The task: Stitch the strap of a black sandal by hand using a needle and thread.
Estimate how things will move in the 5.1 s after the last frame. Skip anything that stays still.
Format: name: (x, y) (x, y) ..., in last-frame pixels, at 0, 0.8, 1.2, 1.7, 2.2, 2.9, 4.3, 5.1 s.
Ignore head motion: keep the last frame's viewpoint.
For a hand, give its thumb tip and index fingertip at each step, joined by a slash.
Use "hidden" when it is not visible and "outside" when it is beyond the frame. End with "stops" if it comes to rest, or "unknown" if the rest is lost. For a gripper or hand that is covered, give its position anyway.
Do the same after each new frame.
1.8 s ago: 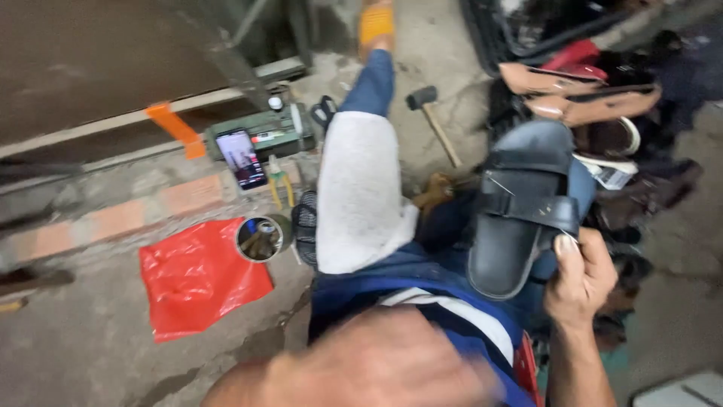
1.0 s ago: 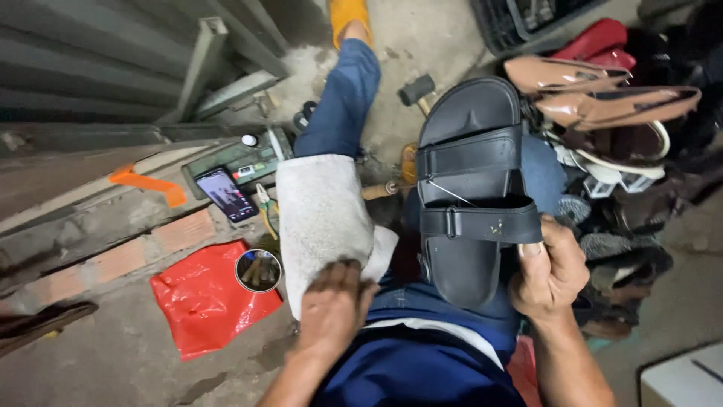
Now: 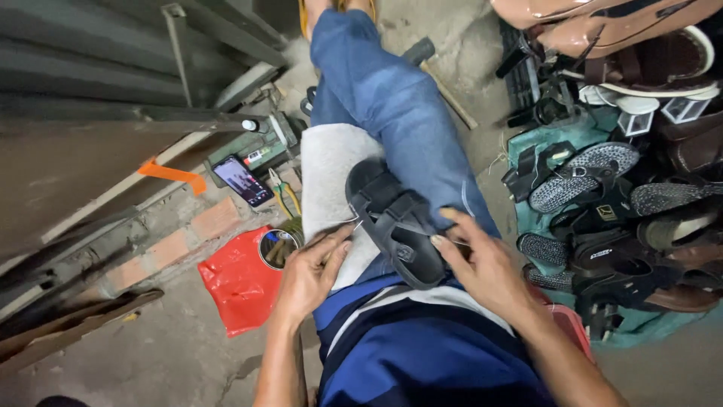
black two-strap sandal: (395, 223) (397, 199) (391, 203) (386, 207) (390, 211) (388, 213) (387, 189) (385, 194)
wooden-handled stitching awl: (333, 235) (342, 202) (343, 206) (341, 207) (298, 234) (308, 243) (339, 220) (339, 206)
white thread: (465, 203) (478, 222) (467, 229) (465, 236) (338, 220) (416, 219) (369, 206) (413, 205)
left hand: (348, 246)/(356, 229) (356, 208)/(367, 203) (350, 209)/(361, 209) (348, 208)/(358, 212) (336, 238)/(304, 246) (331, 232)/(327, 229) (372, 206)/(366, 208) (364, 191)/(364, 187)
right hand: (439, 239)/(438, 220) (416, 228)/(405, 225) (391, 224)/(382, 220) (394, 232)/(384, 216) (406, 232)/(395, 217) (436, 257)/(436, 225) (378, 237)/(404, 233) (426, 218)/(429, 221)

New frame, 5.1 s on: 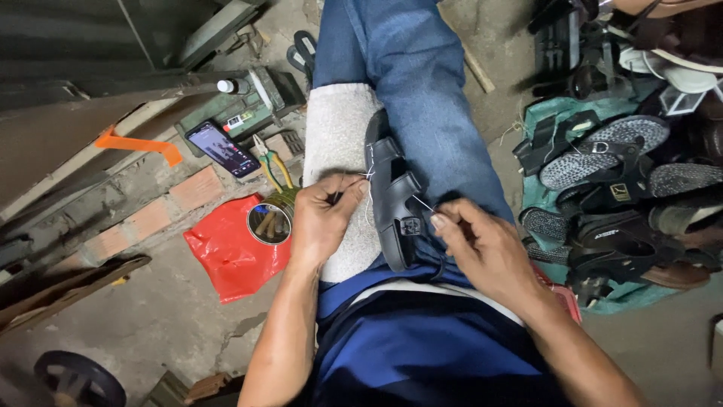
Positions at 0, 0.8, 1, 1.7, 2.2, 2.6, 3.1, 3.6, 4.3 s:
wooden-handled stitching awl: (336, 197) (270, 228) (333, 207) (337, 219) (337, 229) (342, 204) (355, 195) (355, 195) (361, 196)
white thread: (420, 202) (352, 176) (366, 176) (368, 182) (367, 193) (487, 226) stops
left hand: (365, 185)/(365, 180) (297, 212)/(293, 187) (357, 194)/(358, 185) (356, 203)/(365, 187) (354, 208)/(362, 193) (347, 220)/(352, 196) (342, 215)/(364, 198) (335, 220)/(362, 196) (339, 212)/(378, 185)
right hand: (437, 224)/(439, 225) (513, 251)/(513, 273) (460, 210)/(446, 203) (422, 229)/(411, 221) (429, 257)/(417, 259) (396, 208)/(400, 197) (402, 209)/(402, 196) (398, 212)/(400, 203) (391, 205)/(388, 195)

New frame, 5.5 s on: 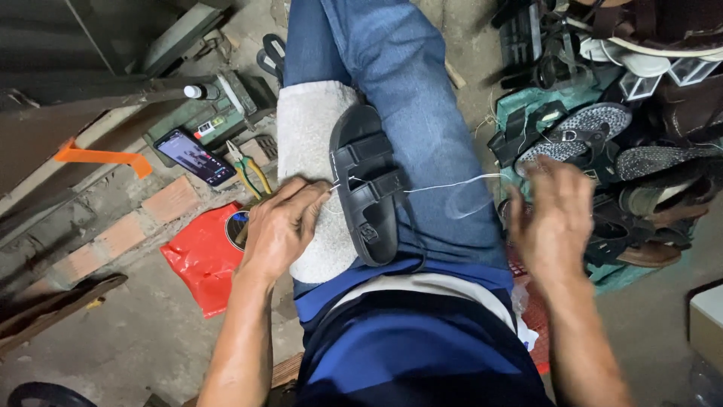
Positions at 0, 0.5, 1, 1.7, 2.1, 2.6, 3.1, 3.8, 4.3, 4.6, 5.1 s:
black two-strap sandal: (365, 184) (365, 184) (369, 185) (372, 183) (378, 183) (383, 183) (378, 186) (367, 189) (363, 176) (372, 190) (372, 190)
wooden-handled stitching awl: (324, 191) (328, 191) (325, 194) (333, 181) (339, 188) (336, 194) (271, 229) (289, 232) (333, 275) (290, 248) (327, 245)
white thread: (446, 185) (402, 210) (461, 205) (392, 180) (396, 182) (405, 180) (320, 204) (331, 195) (349, 217) (328, 208) (425, 225)
left hand: (328, 196)/(333, 194) (327, 198)/(330, 202) (331, 200)/(330, 209) (320, 197)/(330, 211) (332, 201)/(343, 201) (339, 198)/(341, 203) (313, 230)/(276, 251) (320, 218)/(313, 214) (351, 245)/(341, 277) (305, 226)/(293, 258) (358, 225)/(357, 219)
right hand: (502, 184)/(513, 179) (423, 222)/(422, 222) (388, 207)/(383, 203) (381, 195)/(377, 182) (385, 194)/(379, 185) (401, 202)/(394, 201) (401, 205)/(394, 200) (381, 243)/(388, 195) (364, 225)/(347, 172) (405, 220)/(407, 174) (484, 249)/(470, 248)

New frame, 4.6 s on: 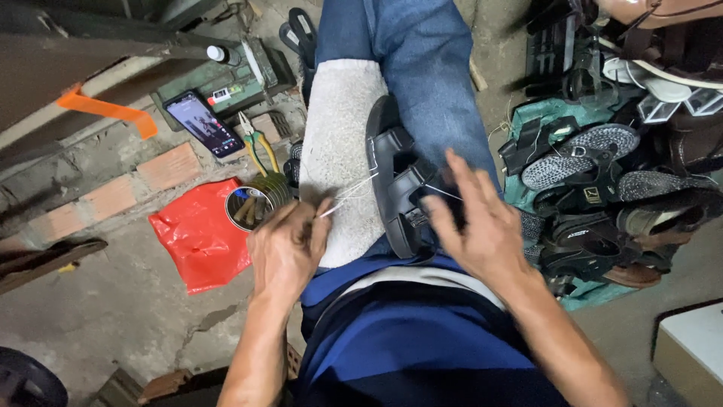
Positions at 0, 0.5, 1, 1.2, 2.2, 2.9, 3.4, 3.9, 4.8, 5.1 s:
wooden-handled stitching awl: (310, 226) (353, 227) (349, 188) (344, 189) (216, 232) (341, 213) (346, 210) (343, 214) (373, 188) (374, 188)
white thread: (352, 190) (442, 220) (424, 189) (366, 176) (268, 224) (369, 177) (369, 184) (365, 185) (502, 235) (502, 235)
left hand: (327, 206)/(311, 237) (386, 209)/(386, 203) (369, 182)/(354, 126) (365, 179)/(349, 123) (257, 239)/(260, 198) (361, 199)/(370, 186) (360, 192)/(371, 183) (362, 203)/(365, 187) (355, 213)/(384, 190) (353, 216)/(383, 194)
right hand: (427, 212)/(436, 166) (498, 249)/(483, 247) (454, 215)/(445, 202) (432, 204)/(431, 184) (439, 210)/(443, 217) (441, 207)/(429, 195) (423, 213)/(423, 224) (433, 227)/(414, 206) (410, 205)/(410, 193) (410, 206)/(410, 191)

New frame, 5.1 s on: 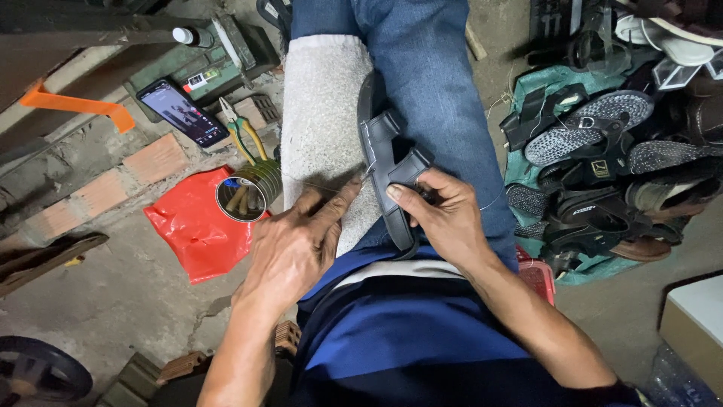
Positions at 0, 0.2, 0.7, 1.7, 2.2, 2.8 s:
black two-strap sandal: (387, 162) (386, 163) (385, 158) (410, 220) (407, 271) (378, 166)
wooden-handled stitching awl: (354, 183) (353, 182) (359, 176) hidden hidden (366, 360)
white thread: (371, 165) (371, 165) (371, 165) (371, 165) (371, 165) (433, 298)
left hand: (333, 214)/(364, 189) (331, 217)/(361, 193) (343, 199)/(371, 181) (356, 279)/(362, 277) (370, 308)/(363, 310) (366, 370)/(367, 360)
right hand: (400, 194)/(400, 178) (397, 195)/(396, 179) (391, 188)/(390, 167) (408, 259)/(409, 257) (410, 298)/(414, 302) (474, 352)/(494, 332)

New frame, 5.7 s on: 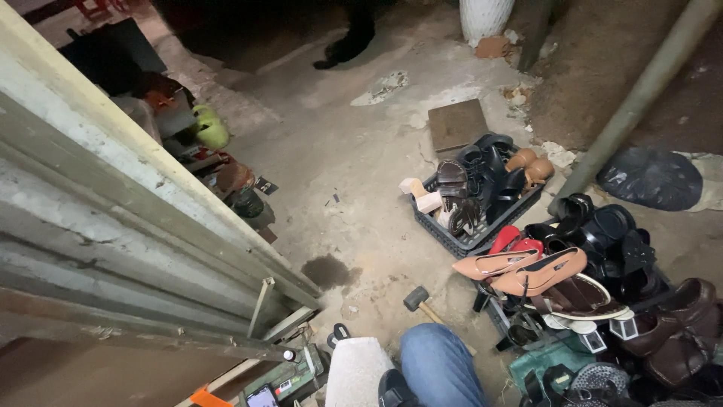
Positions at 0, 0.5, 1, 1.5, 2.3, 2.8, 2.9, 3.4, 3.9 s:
black two-strap sandal: (395, 392) (395, 392) outside outside outside outside stops

